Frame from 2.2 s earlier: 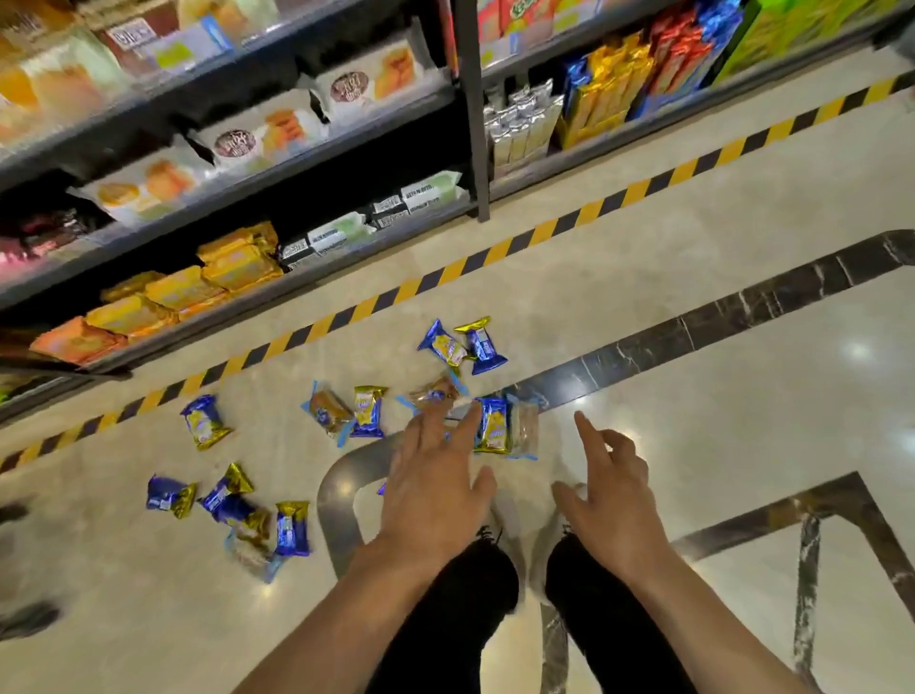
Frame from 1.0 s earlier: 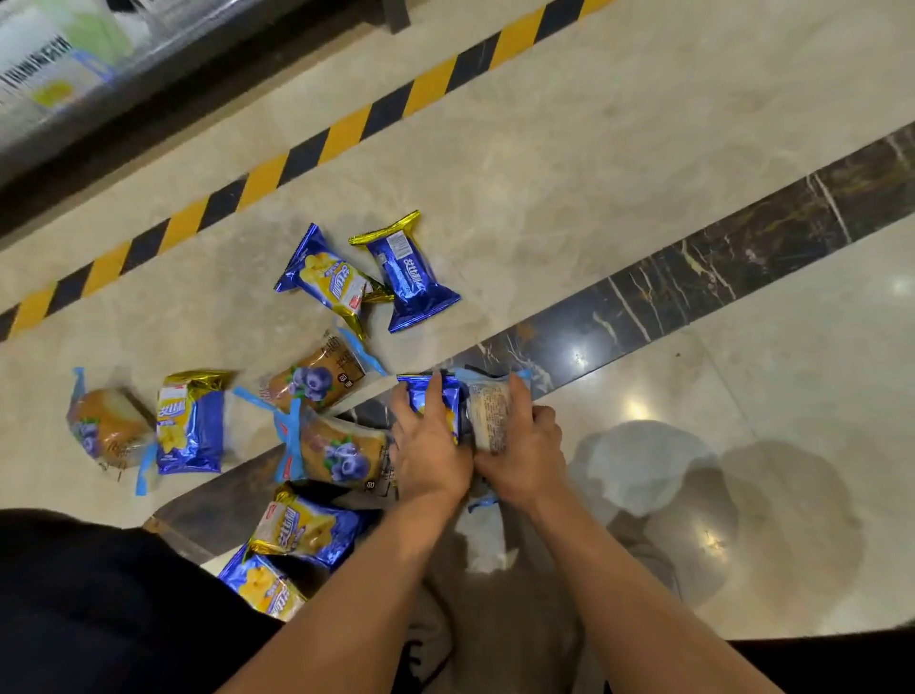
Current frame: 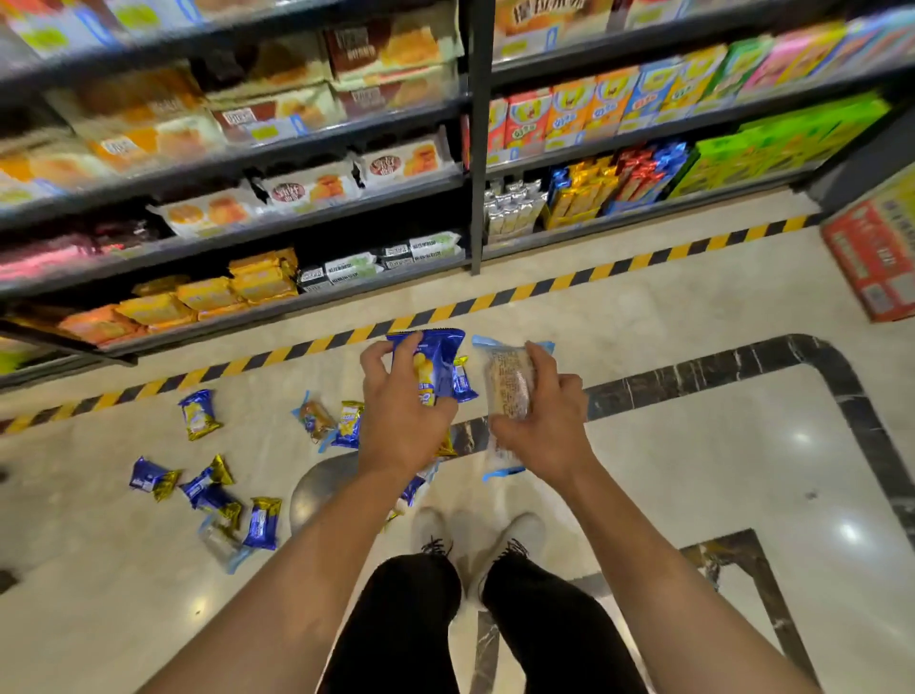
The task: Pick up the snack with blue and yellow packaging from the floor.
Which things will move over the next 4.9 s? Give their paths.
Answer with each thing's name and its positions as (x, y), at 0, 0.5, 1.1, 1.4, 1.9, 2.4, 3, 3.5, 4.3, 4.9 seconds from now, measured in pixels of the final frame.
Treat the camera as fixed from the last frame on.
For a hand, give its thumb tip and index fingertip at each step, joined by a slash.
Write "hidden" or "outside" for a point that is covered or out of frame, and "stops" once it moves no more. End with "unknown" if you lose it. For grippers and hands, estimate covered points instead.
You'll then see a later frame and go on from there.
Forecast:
blue and yellow snack packet: (430, 375) (260, 416) outside outside outside hidden hidden hidden hidden hidden
clear-wrapped pastry with light blue ends: (509, 393) (380, 399) (11, 603) outside outside outside outside outside outside outside
left hand: (448, 395)/(419, 334) (299, 446)/(228, 362) outside outside outside unknown
right hand: (491, 418)/(530, 343) (372, 438)/(409, 317) (32, 644)/outside outside outside outside outside outside outside outside

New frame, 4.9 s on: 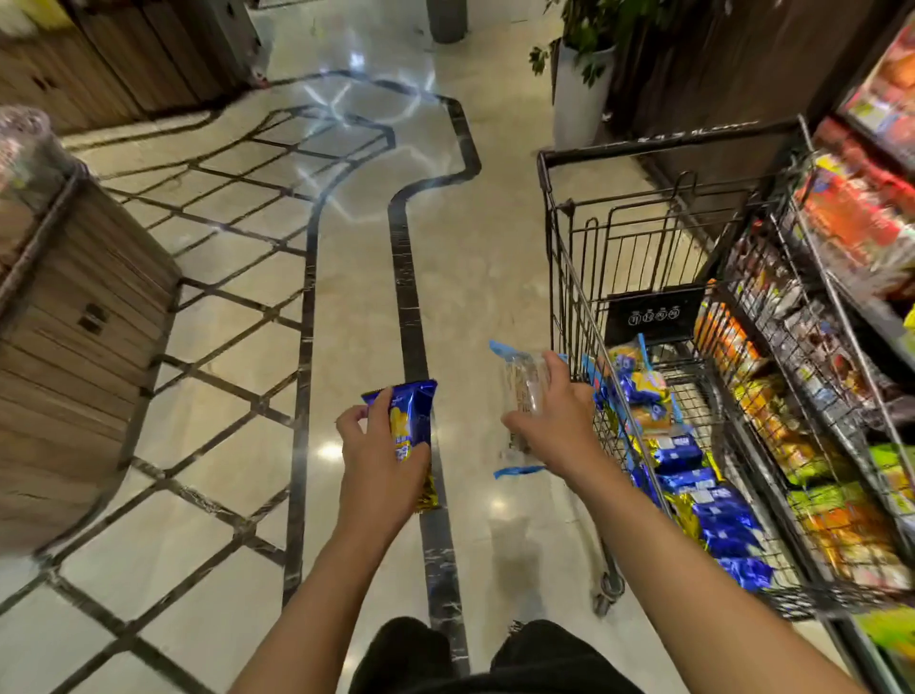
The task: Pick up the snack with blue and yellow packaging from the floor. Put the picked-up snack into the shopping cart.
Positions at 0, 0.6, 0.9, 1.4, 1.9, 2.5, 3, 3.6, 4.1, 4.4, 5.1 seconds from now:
blue and yellow snack packet: (409, 426) (486, 260) (558, 229) (659, 251) (715, 320) (688, 396) (679, 402) (680, 394) (680, 394) (680, 394) hidden
clear-wrapped pastry with light blue ends: (525, 401) (581, 296) (621, 291) (713, 340) (744, 394) (689, 438) (678, 438) (674, 446) stops
left hand: (420, 439)/(387, 385) (490, 291)/(481, 243) (558, 269)/(568, 223) (646, 291)/(670, 249) (691, 347)/(709, 316) (671, 413)/(689, 391) (662, 422)/(685, 399) (693, 378)/(711, 358) (756, 375)/(804, 357) (794, 444)/(876, 434) outside
right hand: (505, 412)/(549, 346) (562, 305)/(619, 265) (598, 293)/(671, 269) (688, 337)/(773, 331) (718, 388)/(795, 397) (676, 422)/(727, 448) (678, 423)/(717, 445) (723, 423)/(776, 446) (770, 441)/(828, 472) (799, 512)/(866, 574) outside

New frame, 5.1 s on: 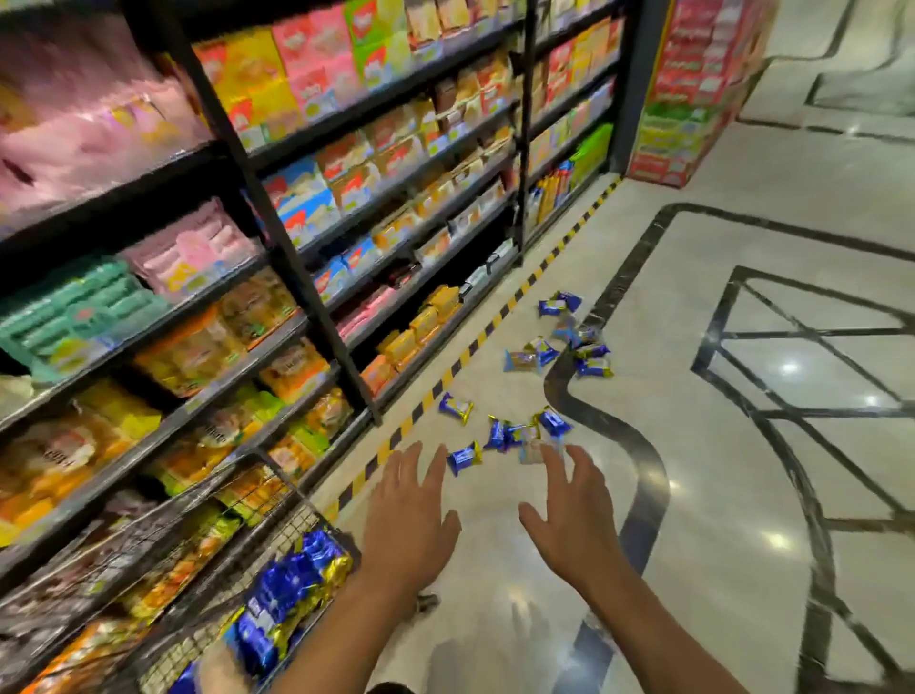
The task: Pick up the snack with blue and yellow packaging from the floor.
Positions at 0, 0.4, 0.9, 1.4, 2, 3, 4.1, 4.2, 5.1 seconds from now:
left hand: (456, 503)/(438, 437) (541, 423)/(530, 368) (599, 321)/(598, 278) (648, 271)/(645, 236) (717, 193)/(704, 163) (723, 133)/(710, 114) (658, 139)/(632, 132) (647, 140)/(621, 135) (601, 160)/(578, 163)
right hand: (520, 504)/(547, 453) (610, 436)/(640, 395) (653, 339)/(690, 308) (710, 279)/(742, 249) (769, 200)/(787, 169) (750, 129)/(755, 107) (681, 121)/(666, 110) (670, 124)/(654, 114) (603, 152)/(586, 151)

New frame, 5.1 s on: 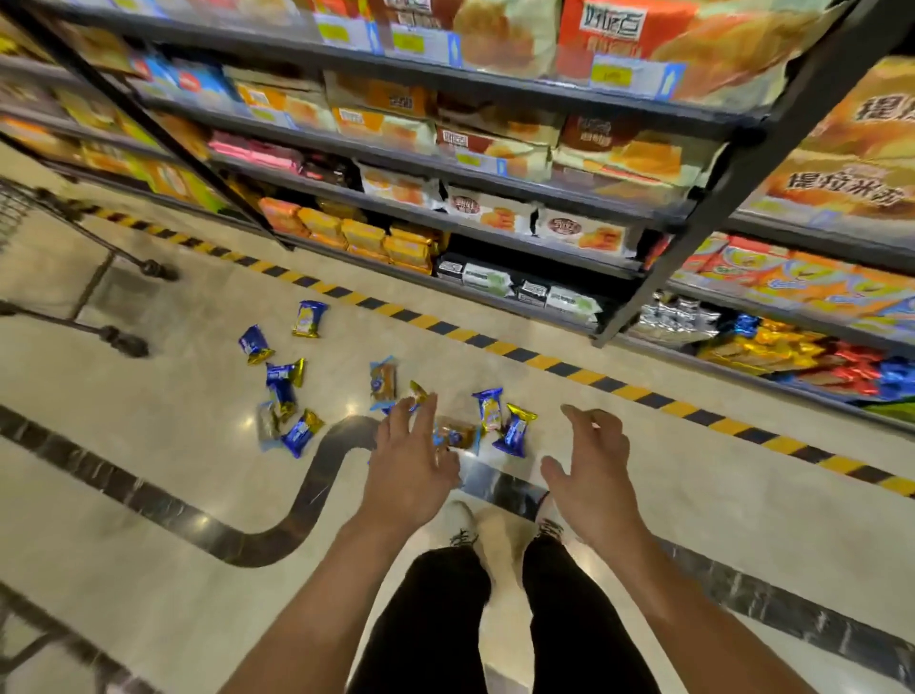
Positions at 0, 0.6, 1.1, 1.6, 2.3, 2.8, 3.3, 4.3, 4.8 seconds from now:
blue and yellow snack packet: (490, 411) (490, 411) (490, 403) (491, 406) (479, 393) (339, 388) (135, 526) outside outside
blue and yellow snack packet: (515, 429) (515, 429) (516, 428) (518, 426) (528, 412) (444, 367) (296, 408) outside outside
left hand: (449, 451)/(433, 390) (489, 420)/(476, 387) (498, 411)/(480, 392) (506, 417)/(483, 391) (491, 409)/(469, 377) (358, 417)/(308, 362) (167, 551)/(53, 521) outside outside
right hand: (549, 460)/(565, 408) (508, 445)/(524, 410) (503, 433)/(527, 411) (499, 436)/(524, 413) (515, 424)/(531, 390) (426, 384)/(433, 326) (262, 448)/(241, 354) outside outside

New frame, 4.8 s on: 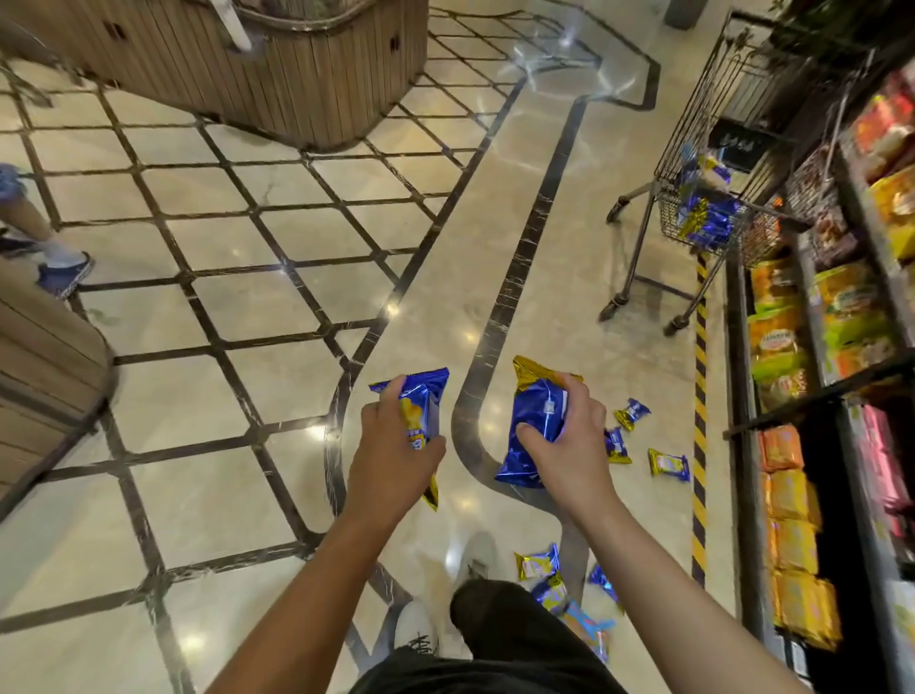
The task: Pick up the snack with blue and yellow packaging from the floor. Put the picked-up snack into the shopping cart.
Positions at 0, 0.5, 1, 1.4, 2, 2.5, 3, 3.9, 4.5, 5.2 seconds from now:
blue and yellow snack packet: (419, 416) (431, 276) (476, 193) (495, 139) (535, 74) (575, 58) (624, 66) (723, 72) (754, 117) (726, 187)
blue and yellow snack packet: (538, 421) (521, 271) (556, 187) (564, 120) (588, 78) (630, 67) (668, 67) (741, 101) (750, 154) (721, 206)
left hand: (439, 435)/(403, 376) (451, 279)/(421, 237) (493, 193)/(472, 158) (505, 138)/(489, 106) (544, 73)/(535, 44) (586, 56)/(578, 31) (631, 64)/(630, 45) (723, 70)/(740, 59) (752, 113)/(773, 108) (726, 183)/(744, 182)
right hand: (524, 423)/(559, 371) (515, 271)/(534, 234) (550, 186)/(568, 156) (557, 124)/(576, 97) (580, 82)/(604, 63) (624, 65)/(645, 53) (662, 68)/(684, 57) (738, 101)/(765, 102) (749, 148)/(774, 156) (723, 196)/(737, 209)

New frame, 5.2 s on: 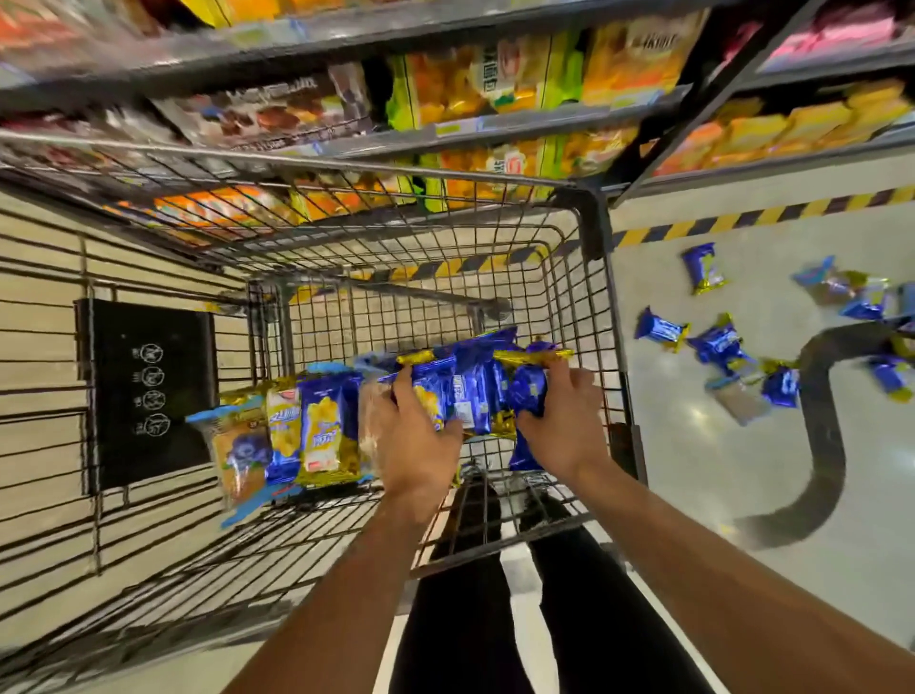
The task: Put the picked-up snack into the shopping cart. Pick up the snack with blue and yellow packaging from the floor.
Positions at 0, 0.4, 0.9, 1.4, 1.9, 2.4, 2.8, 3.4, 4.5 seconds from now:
left hand: (456, 414)/(400, 364) (463, 394)/(407, 354) (462, 394)/(409, 348) (424, 388)/(373, 340) (631, 398)/(635, 279) outside outside outside outside
right hand: (525, 413)/(542, 363) (521, 401)/(545, 353) (519, 389)/(543, 331) (537, 373)/(565, 313) (750, 448)/(803, 369) outside outside outside outside

